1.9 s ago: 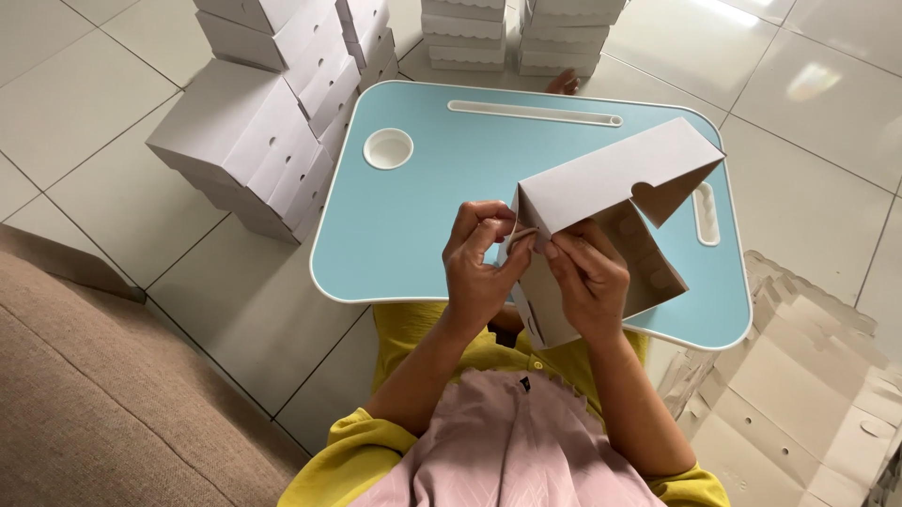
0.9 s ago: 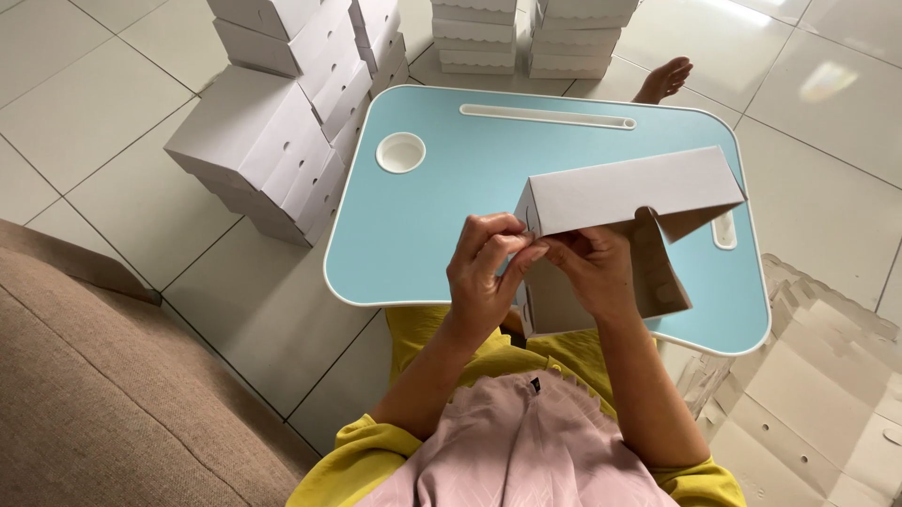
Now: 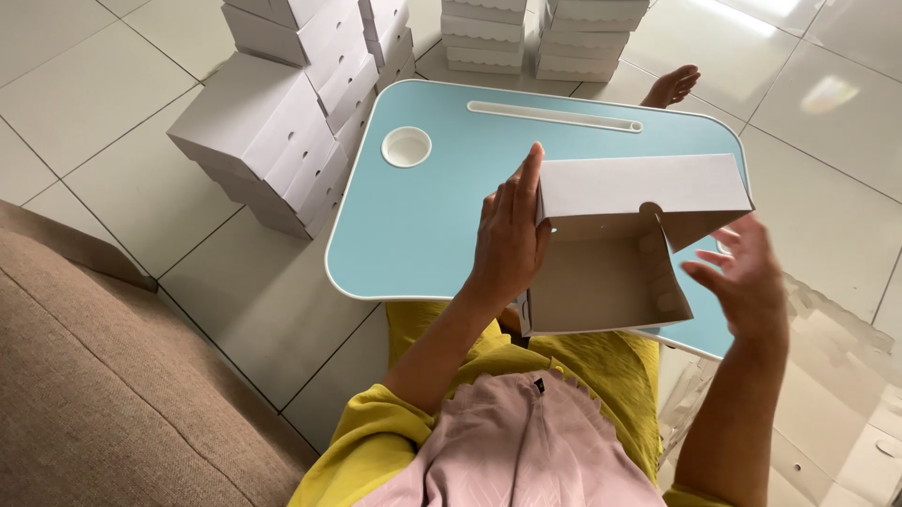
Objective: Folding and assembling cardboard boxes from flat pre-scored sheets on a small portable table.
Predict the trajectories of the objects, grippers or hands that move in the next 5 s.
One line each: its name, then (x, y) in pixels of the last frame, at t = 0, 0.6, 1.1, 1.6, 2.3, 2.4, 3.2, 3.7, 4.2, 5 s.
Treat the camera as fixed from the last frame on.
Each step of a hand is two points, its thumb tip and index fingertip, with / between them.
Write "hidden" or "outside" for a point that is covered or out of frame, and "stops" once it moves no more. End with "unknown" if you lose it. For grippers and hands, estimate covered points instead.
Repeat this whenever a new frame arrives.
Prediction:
white cardboard box: (623, 242) (614, 237) (608, 242) (590, 262) (590, 267) (590, 267) (581, 262) (574, 244) (561, 227) (460, 186)
left hand: (549, 219)/(536, 157) (517, 239)/(519, 169) (505, 220)/(517, 185) (487, 224)/(501, 201) (479, 238)/(492, 202) (499, 247)/(505, 215) (555, 301)/(556, 266) (543, 290)/(552, 257) (512, 259)/(484, 212) (399, 225)/(378, 173)
right hand: (684, 268)/(728, 213) (660, 217)/(655, 225) (663, 223)/(654, 229) (637, 246)/(633, 202) (714, 259)/(720, 229) (721, 272)/(726, 238) (644, 302)/(654, 268) (625, 297)/(636, 265) (601, 293)/(620, 252) (577, 276)/(582, 234)

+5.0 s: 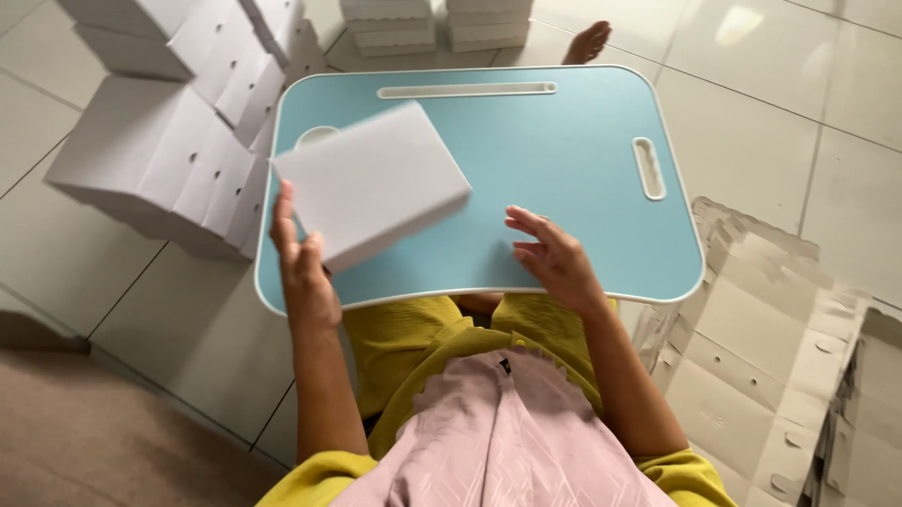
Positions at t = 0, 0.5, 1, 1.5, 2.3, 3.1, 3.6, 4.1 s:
white cardboard box: (371, 183) (89, 174) (116, 135) (113, 120) stops
flat pre-scored cardboard sheet: (747, 373) (747, 373) (747, 373) (747, 373) (747, 373) (747, 373) (839, 315) (849, 319)
left hand: (319, 234)/(285, 184) (86, 240)/(12, 226) (82, 172)/(25, 180) (86, 152)/(62, 168) (489, 266)/(490, 215) (636, 227)/(648, 181) (662, 247)/(675, 204) (679, 270)/(694, 228)
right hand: (516, 252)/(513, 209) (521, 262)/(507, 238) (524, 264)/(512, 244) (525, 268)/(511, 248) (528, 249)/(522, 219) (647, 274)/(692, 261) (680, 300)/(709, 300) (800, 366)/(789, 366)

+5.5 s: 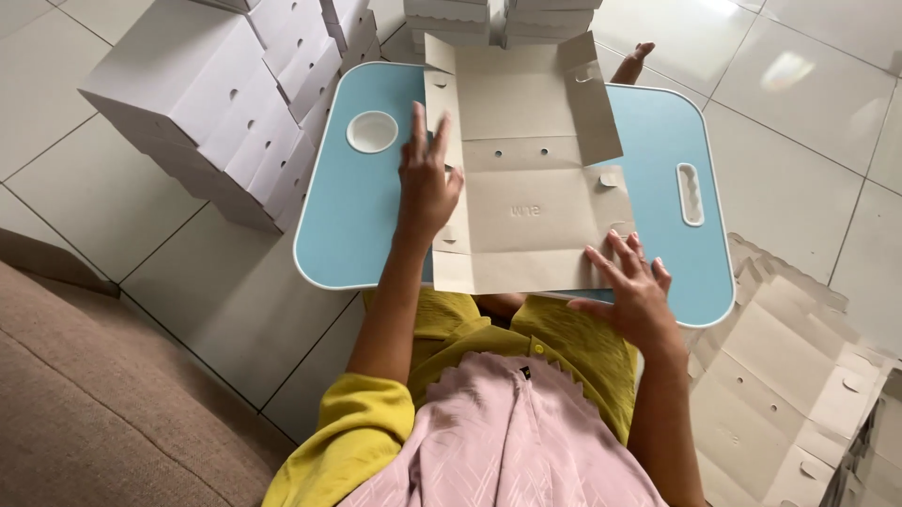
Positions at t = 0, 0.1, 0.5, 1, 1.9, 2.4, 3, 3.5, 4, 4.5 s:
flat pre-scored cardboard sheet: (524, 166) (527, 161) (525, 165) (514, 187) (528, 190) (535, 195) (526, 214) (517, 208) (506, 202) (509, 203)
left hand: (456, 170)/(446, 115) (495, 219)/(492, 159) (468, 288)/(489, 252) (461, 262)/(467, 231) (509, 305)/(531, 266) (459, 285)/(483, 259) (443, 248)/(439, 202) (440, 221)/(424, 193) (434, 224)/(418, 186) (487, 240)/(489, 205)
right hand: (567, 306)/(584, 245) (567, 310)/(585, 244) (584, 310)/(597, 262) (620, 276)/(641, 245) (524, 310)/(550, 258) (614, 313)/(614, 282) (667, 264)/(659, 273) (643, 216)/(636, 215) (591, 227)/(615, 190) (567, 233)/(560, 210)

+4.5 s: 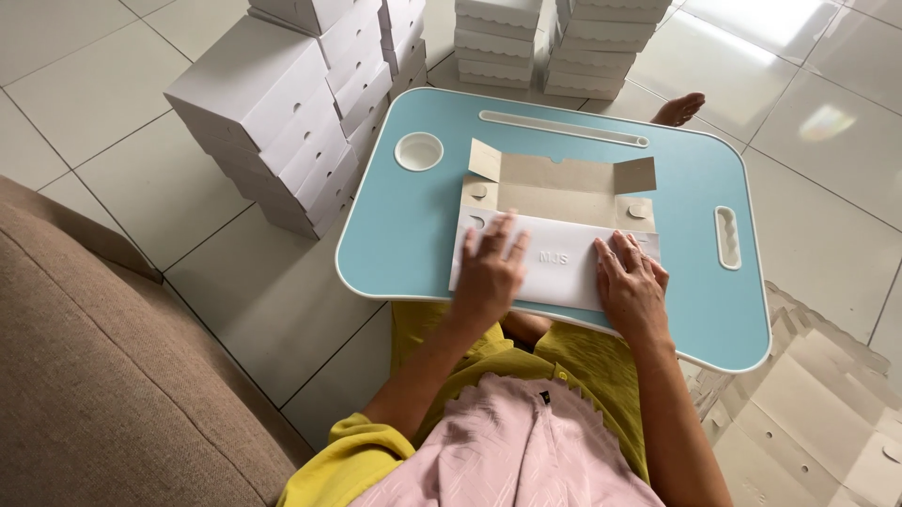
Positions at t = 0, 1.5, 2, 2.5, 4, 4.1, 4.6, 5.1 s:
left hand: (520, 266)/(526, 232) (572, 299)/(574, 265) (571, 299)/(573, 266) (570, 300)/(573, 266) (460, 188)/(452, 183) (463, 180)/(457, 173) (542, 242)/(538, 212) (542, 238)/(538, 209)
right hand: (601, 265)/(595, 242) (584, 193)/(594, 161) (580, 192)/(592, 157) (573, 187)/(579, 152) (573, 194)/(585, 203) (572, 197)/(581, 203) (563, 217)/(557, 202) (571, 210)/(585, 189)

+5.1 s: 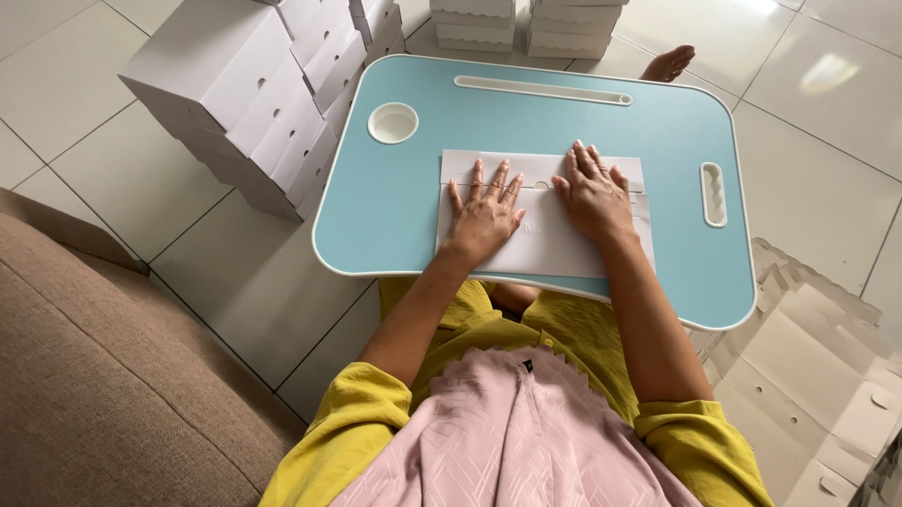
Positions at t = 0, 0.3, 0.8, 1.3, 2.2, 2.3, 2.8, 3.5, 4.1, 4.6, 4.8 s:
left hand: (524, 208)/(520, 178) (523, 209)/(518, 180) (489, 211)/(479, 175) (479, 213)/(468, 178) stops
right hand: (554, 177)/(570, 154) (577, 172)/(595, 151) (578, 173)/(594, 150) (580, 174)/(594, 150) (581, 174)/(594, 150) (581, 174)/(594, 150) (582, 174)/(594, 150) (582, 174)/(595, 151) (492, 191)/(487, 164) (524, 184)/(540, 155) (567, 178)/(583, 153)

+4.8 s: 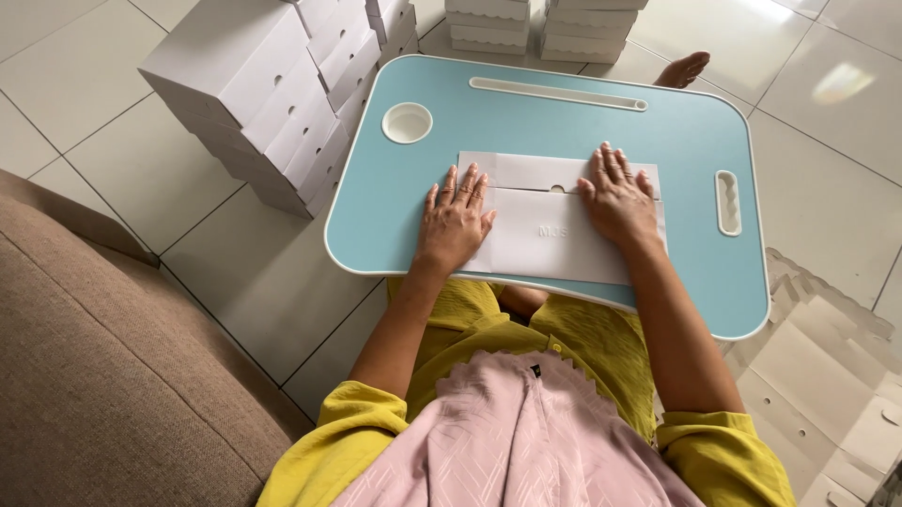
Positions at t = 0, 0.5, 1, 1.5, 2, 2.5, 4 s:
flat pre-scored cardboard sheet: (557, 218) (558, 218) (556, 218) (561, 220) (562, 218) (563, 219) (578, 195)
left hand: (493, 212)/(484, 178) (492, 212)/(485, 178) (535, 230)/(532, 195) (547, 237)/(539, 200) (519, 234)/(508, 187) (522, 273)/(524, 198) (488, 214)/(483, 204)
right hand: (579, 179)/(596, 154) (619, 176)/(640, 154) (623, 177)/(640, 153) (569, 235)/(576, 202) (619, 229)/(639, 194) (618, 229)/(648, 191) (709, 232)/(724, 226)

